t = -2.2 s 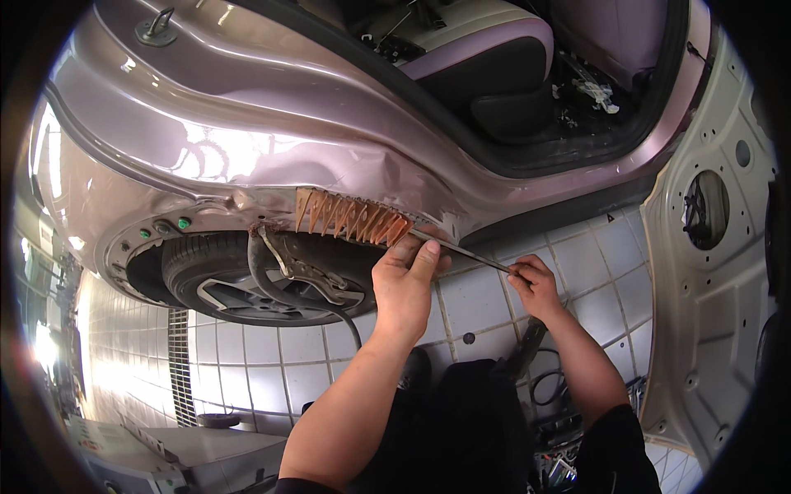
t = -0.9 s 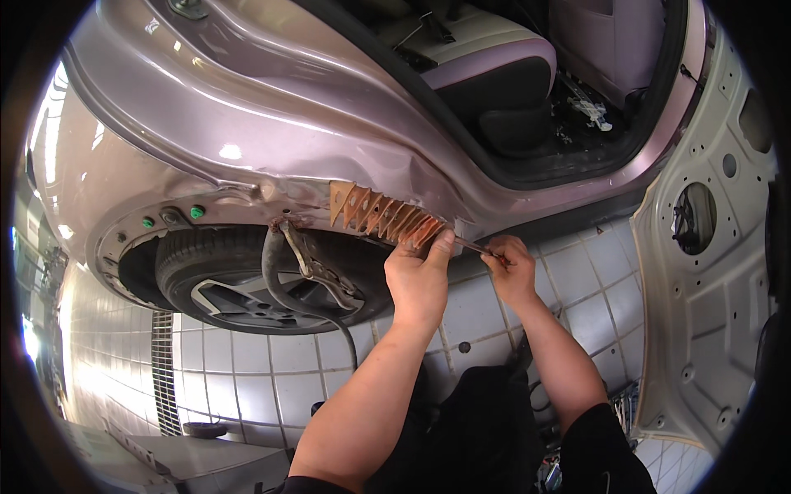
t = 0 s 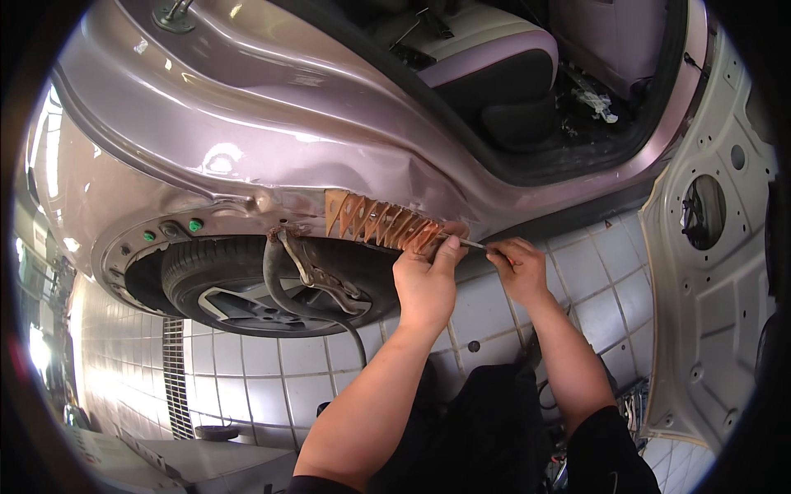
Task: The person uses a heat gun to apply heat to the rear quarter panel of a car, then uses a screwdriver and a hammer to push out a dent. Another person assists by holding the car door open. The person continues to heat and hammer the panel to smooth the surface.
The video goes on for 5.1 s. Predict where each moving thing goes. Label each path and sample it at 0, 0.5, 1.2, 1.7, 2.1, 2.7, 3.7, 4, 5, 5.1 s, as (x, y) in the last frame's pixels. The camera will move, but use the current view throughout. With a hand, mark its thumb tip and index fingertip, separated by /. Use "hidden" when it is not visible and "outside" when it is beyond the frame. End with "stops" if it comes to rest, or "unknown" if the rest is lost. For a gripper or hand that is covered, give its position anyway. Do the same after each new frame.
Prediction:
long screwdriver with orange and black handle: (478, 246) (476, 246) (473, 244) (471, 244) (471, 245) (499, 246) (499, 246) (454, 240) (450, 243) (491, 252)
left hand: (456, 237)/(456, 227) (455, 234)/(455, 227) (451, 239)/(451, 229) (445, 233)/(441, 228) (390, 240)/(386, 229) (378, 234)/(379, 226) (381, 234)/(378, 226) (350, 232)/(364, 223) (332, 246)/(357, 231) (320, 256)/(346, 240)
right hand: (491, 254)/(493, 246) (487, 254)/(490, 246) (484, 253)/(487, 251) (482, 249)/(485, 253) (479, 253)/(483, 251) (402, 231)/(402, 208) (446, 251)/(456, 224) (451, 245)/(456, 238) (473, 256)/(474, 237) (503, 288)/(508, 269)

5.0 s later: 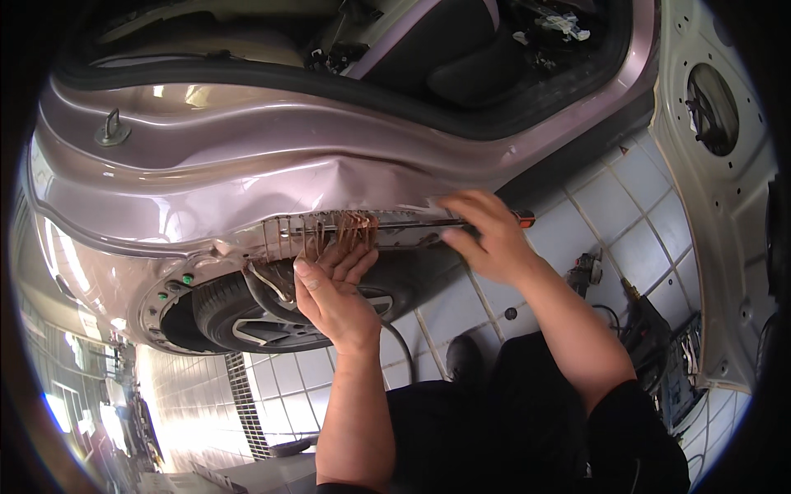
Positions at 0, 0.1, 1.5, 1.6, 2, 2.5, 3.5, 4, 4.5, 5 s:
long screwdriver with orange and black handle: (430, 224) (482, 219) stops
steel slide hammer: hidden hidden (559, 448) (557, 444) (500, 489) outside outside outside (406, 492) (411, 469)
left hand: (292, 264)/(323, 241) (287, 275)/(318, 252) (482, 435)/(482, 423) (478, 447)/(477, 435) (508, 479)/(508, 452) (412, 473)/outside (370, 364)/(373, 375) (375, 338)/(374, 351) (366, 316)/(378, 338) (371, 279)/(367, 299)
right hand: (453, 232)/(451, 210) (504, 255)/(505, 233) (571, 476)/(580, 465) (570, 472)/(580, 465) outside unknown

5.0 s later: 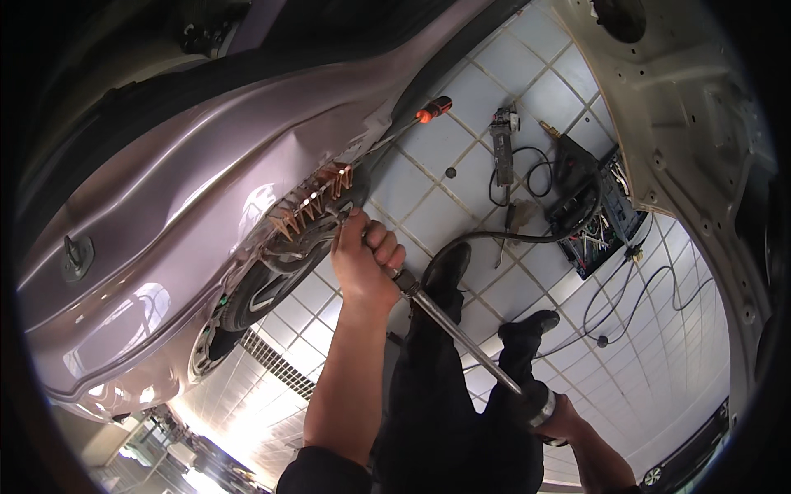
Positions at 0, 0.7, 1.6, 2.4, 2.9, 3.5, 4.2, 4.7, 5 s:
steel slide hammer: (447, 325) (531, 358) (518, 349) (539, 322) (538, 293) (512, 228) (502, 229) stops
left hand: (357, 211)/(363, 227) (486, 290)/(483, 295) (468, 276)/(467, 271) (342, 179)/(321, 132) (461, 336)/(458, 317) (472, 355)/(468, 344) (485, 364)/(483, 361) (472, 335)/(469, 328) (437, 353)/(434, 344)
right hand: (521, 425)/(526, 397) (569, 445)/(577, 427) (559, 424)/(568, 408) (560, 404)/(574, 387) (563, 378)/(574, 368) (545, 282)/(557, 274) (556, 284)/(558, 282) (610, 307)/(610, 304) (484, 285)/(487, 274)

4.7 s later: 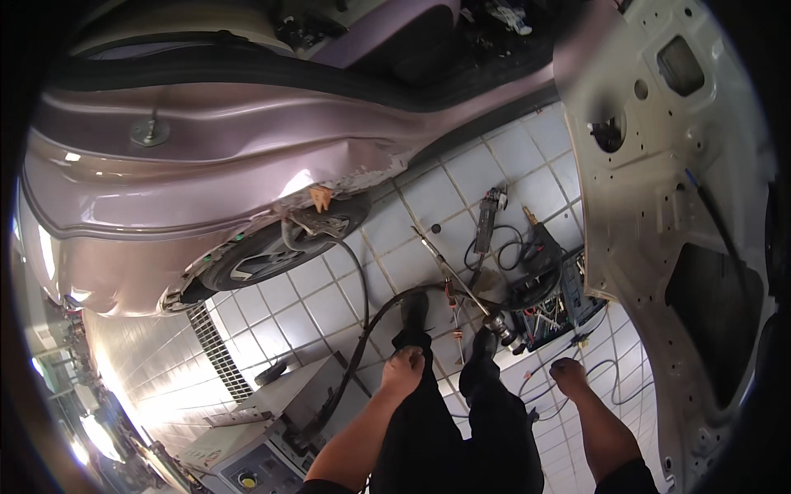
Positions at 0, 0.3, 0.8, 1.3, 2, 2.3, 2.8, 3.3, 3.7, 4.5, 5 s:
long screwdriver with orange and black handle: (454, 315) (454, 315) (454, 315) (454, 315) (445, 325) (451, 334) (479, 341) (523, 301) (529, 279) (567, 308) (571, 314)
bunch of triangular copper pull tabs: (457, 335) (457, 335) (457, 335) (457, 335) (457, 335) (458, 356) (471, 384) (467, 411) (466, 398) (464, 380) (454, 333)
left hand: (421, 359)/(419, 353) (386, 366)/(384, 358) (393, 388)/(391, 382) (424, 399)/(421, 394) (425, 351)/(425, 346) (436, 356)/(444, 356) (470, 379)/(477, 376) (473, 404)/(472, 406) (461, 368)/(455, 380) (461, 377)/(460, 381) (459, 327)/(460, 328)
right hand: (548, 369)/(549, 367) (445, 311)/(449, 305) (508, 390)/(511, 387) (515, 379)/(516, 375) (443, 335)/(450, 335) (451, 345)/(453, 348) (473, 362)/(470, 363) (521, 314)/(520, 316) (534, 293)/(537, 290) (566, 329)/(569, 328) (547, 322)/(553, 314)

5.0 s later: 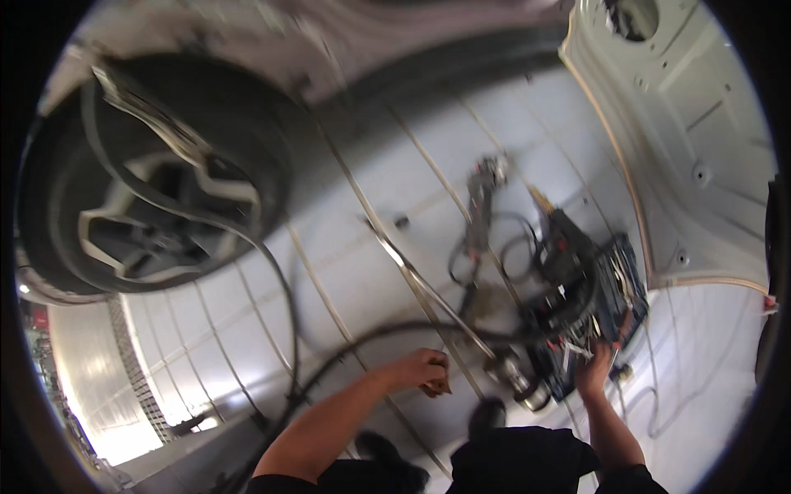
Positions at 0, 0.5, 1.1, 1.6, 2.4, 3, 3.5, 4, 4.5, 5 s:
long screwdriver with orange and black handle: (622, 331) (647, 335) (647, 335) (647, 335) (647, 335) hidden hidden hidden hidden hidden
steel slide hammer: (460, 324) (456, 321) (523, 398) (533, 394) stops
black spot-welding gun with brass tip: (565, 245) (565, 245) (565, 245) (564, 246) (644, 195) (244, 229) hidden hidden hidden hidden
bunch of triangular copper pull tabs: (435, 387) (394, 390) (396, 356) (392, 353) (213, 347) hidden hidden hidden hidden hidden
triangular copper pull tab: hidden hidden hidden hidden (174, 232) hidden hidden hidden hidden (130, 9)
left hand: (445, 376)/(447, 379) (400, 378)/(406, 366) (397, 347)/(399, 335) (392, 342)/(386, 325) (174, 244)/(195, 227) unknown
right hand: (578, 354)/(585, 341) (465, 333)/(470, 324) (533, 413)/(537, 410) (565, 267)/(563, 271) (665, 286)/(636, 236) (249, 454)/(220, 373) unknown

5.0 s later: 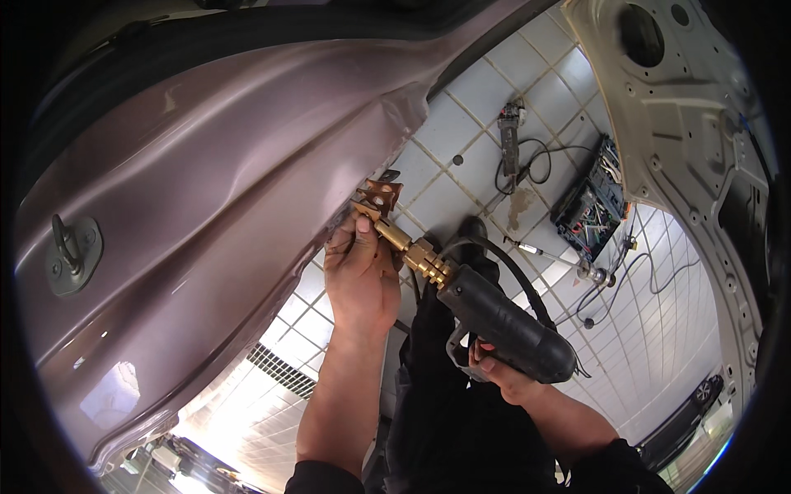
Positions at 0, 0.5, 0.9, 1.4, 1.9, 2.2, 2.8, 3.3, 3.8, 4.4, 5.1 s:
black spot-welding gun with brass tip: (492, 321) (492, 322) (494, 322) (493, 321) (491, 319) (488, 322) (527, 334) (510, 330) (500, 322) (493, 319) (493, 321)
bunch of triangular copper pull tabs: hidden hidden hidden hidden hidden hidden (389, 281) (363, 245) (362, 235) (357, 219) (352, 218)
left hand: (361, 218)/(372, 199) (360, 215)/(377, 203) (361, 214)/(378, 204) (362, 217)/(378, 205) (360, 232)/(382, 231) (368, 228)/(390, 218) (382, 271)/(387, 247) (350, 251)/(362, 237) (353, 242)/(362, 227) (351, 225)/(361, 217) (348, 224)/(359, 217)
right hand: (480, 368)/(479, 347) (480, 370)/(480, 347) (479, 369)/(478, 346) (477, 367)/(478, 354) (477, 363)/(476, 350) (472, 368)/(470, 354) (516, 377)/(516, 361) (499, 379)/(500, 357) (492, 375)/(492, 354) (482, 367)/(480, 350) (482, 367)/(476, 354)

